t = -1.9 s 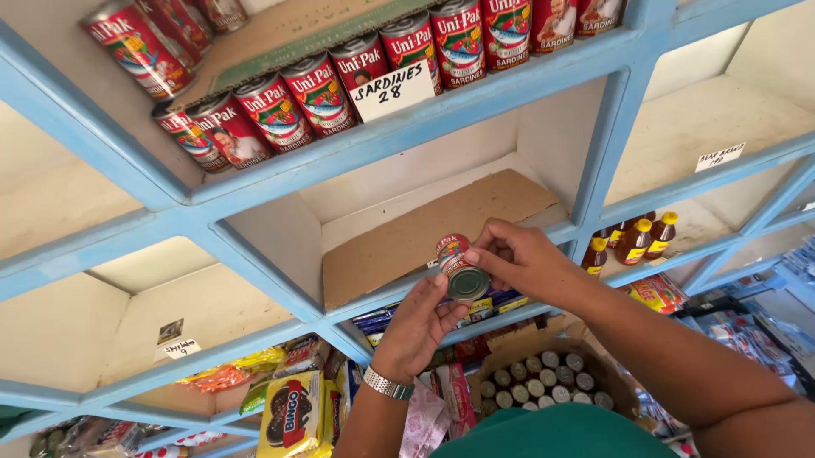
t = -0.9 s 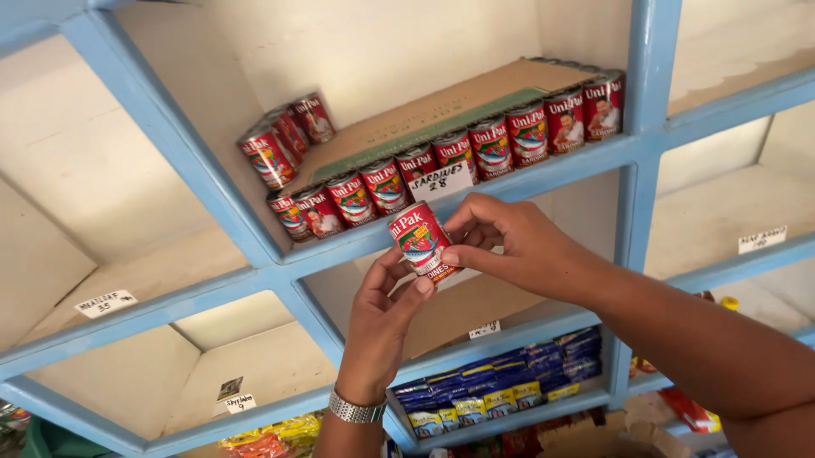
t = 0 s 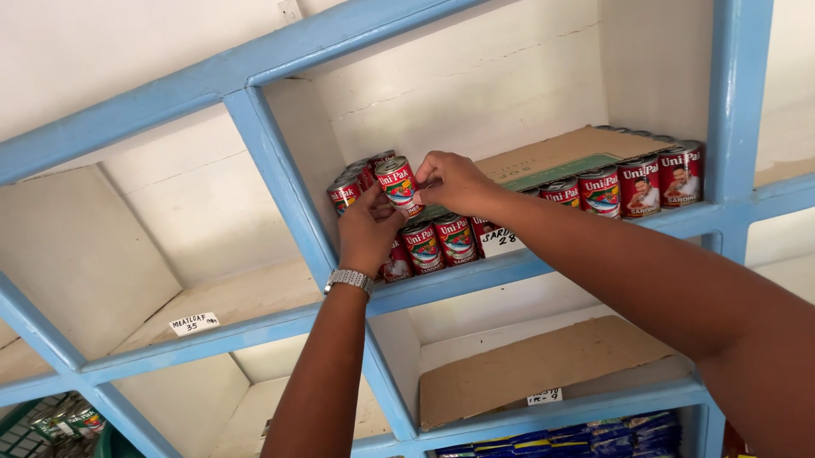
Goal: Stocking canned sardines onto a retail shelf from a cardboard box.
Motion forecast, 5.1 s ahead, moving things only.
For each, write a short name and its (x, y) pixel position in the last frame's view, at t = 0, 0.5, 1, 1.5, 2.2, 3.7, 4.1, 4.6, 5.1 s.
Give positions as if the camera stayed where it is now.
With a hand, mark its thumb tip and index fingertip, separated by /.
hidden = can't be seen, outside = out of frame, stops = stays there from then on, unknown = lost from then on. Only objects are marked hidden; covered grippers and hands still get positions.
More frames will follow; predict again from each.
red Uni-Pak sardine can with fish picture: (399, 186) (397, 190) (394, 185) (390, 173) (391, 167) (407, 169) hidden hidden hidden
left hand: (405, 213)/(383, 180) (397, 219)/(386, 199) (403, 221)/(398, 206) (402, 208)/(400, 208) (419, 194)/(412, 195) (544, 392)/(539, 349) outside outside outside
right hand: (414, 200)/(420, 184) (431, 198)/(421, 185) (437, 200)/(409, 196) (440, 193)/(405, 190) (419, 205)/(402, 184) (551, 355)/(519, 334) outside outside outside

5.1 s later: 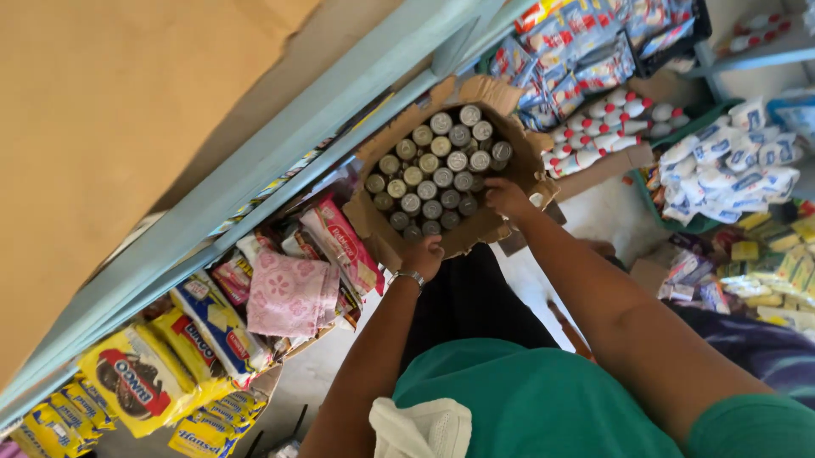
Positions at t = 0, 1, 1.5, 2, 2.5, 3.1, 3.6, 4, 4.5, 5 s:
red Uni-Pak sardine can with fish picture: (480, 162) (480, 162) (482, 144) (483, 146) (472, 161) (446, 191) (425, 215) (416, 228) (390, 229) (374, 235)
left hand: (442, 248)/(441, 237) (487, 188)/(483, 173) (494, 156)/(504, 128) (497, 155)/(509, 122) (487, 162)/(480, 148) (453, 187)/(448, 174) (426, 219)/(414, 205) (421, 254)/(396, 219) (382, 280)/(361, 252) (369, 308)/(346, 281)
right hand: (486, 197)/(483, 183) (506, 158)/(512, 148) (512, 133)/(503, 136) (509, 127)/(507, 126) (502, 140)/(499, 140) (476, 192)/(479, 179) (452, 227)/(447, 216) (428, 251)/(423, 234) (402, 264)/(396, 249) (388, 289)/(380, 270)

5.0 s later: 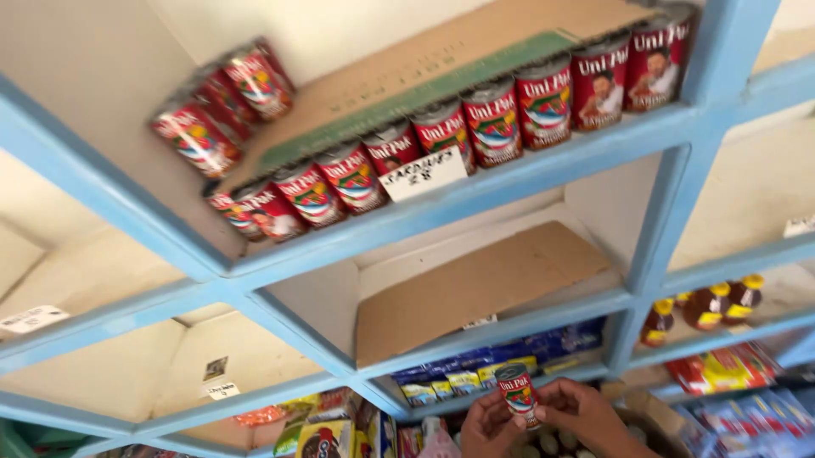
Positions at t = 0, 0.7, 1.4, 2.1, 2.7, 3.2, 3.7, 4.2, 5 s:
red Uni-Pak sardine can with fish picture: (517, 392) (441, 298) (305, 147) (274, 105) (256, 105) (256, 101) (252, 105) (242, 102) (234, 102)
left hand: (519, 420)/(504, 393) (448, 332)/(420, 296) (330, 193)/(294, 151) (285, 131)/(254, 102) (264, 145)/(252, 116) (280, 140)/(272, 125) (276, 136)/(270, 140) (277, 145)/(280, 145) (279, 151)/(283, 149)
right hand: (540, 414)/(535, 398) (471, 322)/(467, 296) (356, 175)/(356, 149) (312, 115)/(316, 101) (334, 116)/(303, 113) (329, 119)/(302, 111) (326, 120)/(297, 113) (320, 123)/(292, 113) (316, 123)/(287, 113)

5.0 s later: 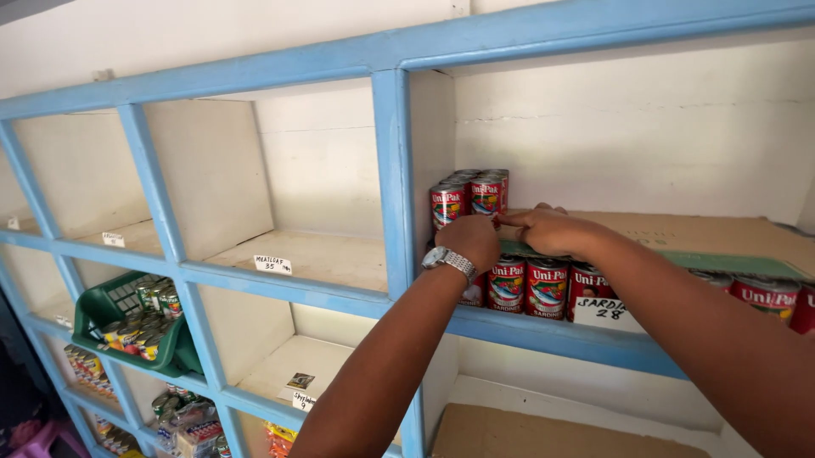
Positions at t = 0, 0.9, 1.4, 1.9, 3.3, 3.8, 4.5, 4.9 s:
left hand: (487, 241)/(487, 240) (538, 270)/(539, 241) outside unknown
right hand: (517, 234)/(497, 217) (585, 224)/(564, 202) (698, 441)/(669, 386) outside outside outside outside outside

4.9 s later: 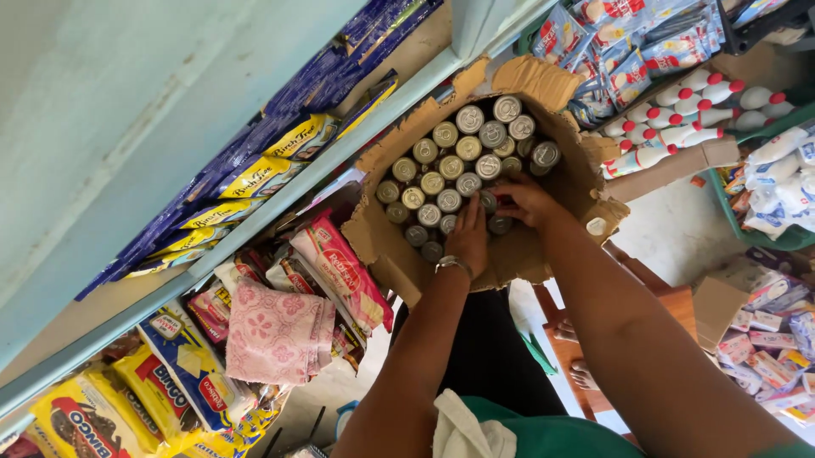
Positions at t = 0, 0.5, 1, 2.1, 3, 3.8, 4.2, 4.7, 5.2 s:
red Uni-Pak sardine can with man's portrait: (488, 201) (475, 195) (457, 223) (427, 325) (298, 356) hidden hidden hidden hidden
left hand: (478, 234)/(482, 202) (465, 222)/(453, 194) (441, 220)/(432, 205) (433, 354)/(395, 296) (300, 371)/(252, 300) unknown
right hand: (495, 188)/(498, 178) (497, 188)/(494, 185) (476, 231)/(469, 222) (452, 311)/(449, 292) (358, 307)/(354, 274) unknown

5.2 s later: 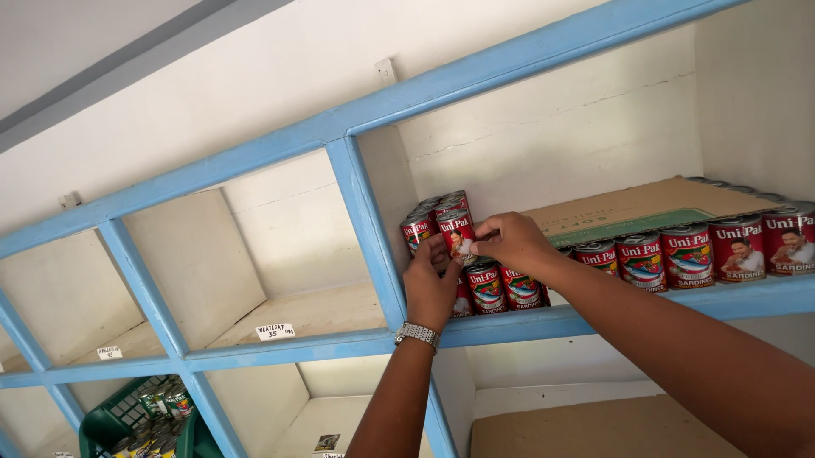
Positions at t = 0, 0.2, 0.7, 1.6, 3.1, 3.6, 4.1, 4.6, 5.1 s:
red Uni-Pak sardine can with man's portrait: (458, 234) (457, 237) (449, 230) (447, 228) (445, 230) (443, 228) (445, 230) (433, 231) (433, 231)
left hand: (460, 259)/(443, 237) (457, 266)/(439, 240) (456, 262)/(446, 245) (457, 259)/(443, 245) (464, 264)/(443, 245) (458, 261)/(446, 246) (465, 266)/(447, 250) (494, 336)/(480, 293) (481, 313)/(452, 275)
right hand: (473, 250)/(478, 239) (483, 251)/(482, 237) (485, 254)/(467, 244) (481, 255)/(462, 245) (483, 248)/(465, 240) (475, 246)/(460, 239) (474, 244)/(464, 237) (487, 267)/(468, 242) (547, 276)/(526, 247)

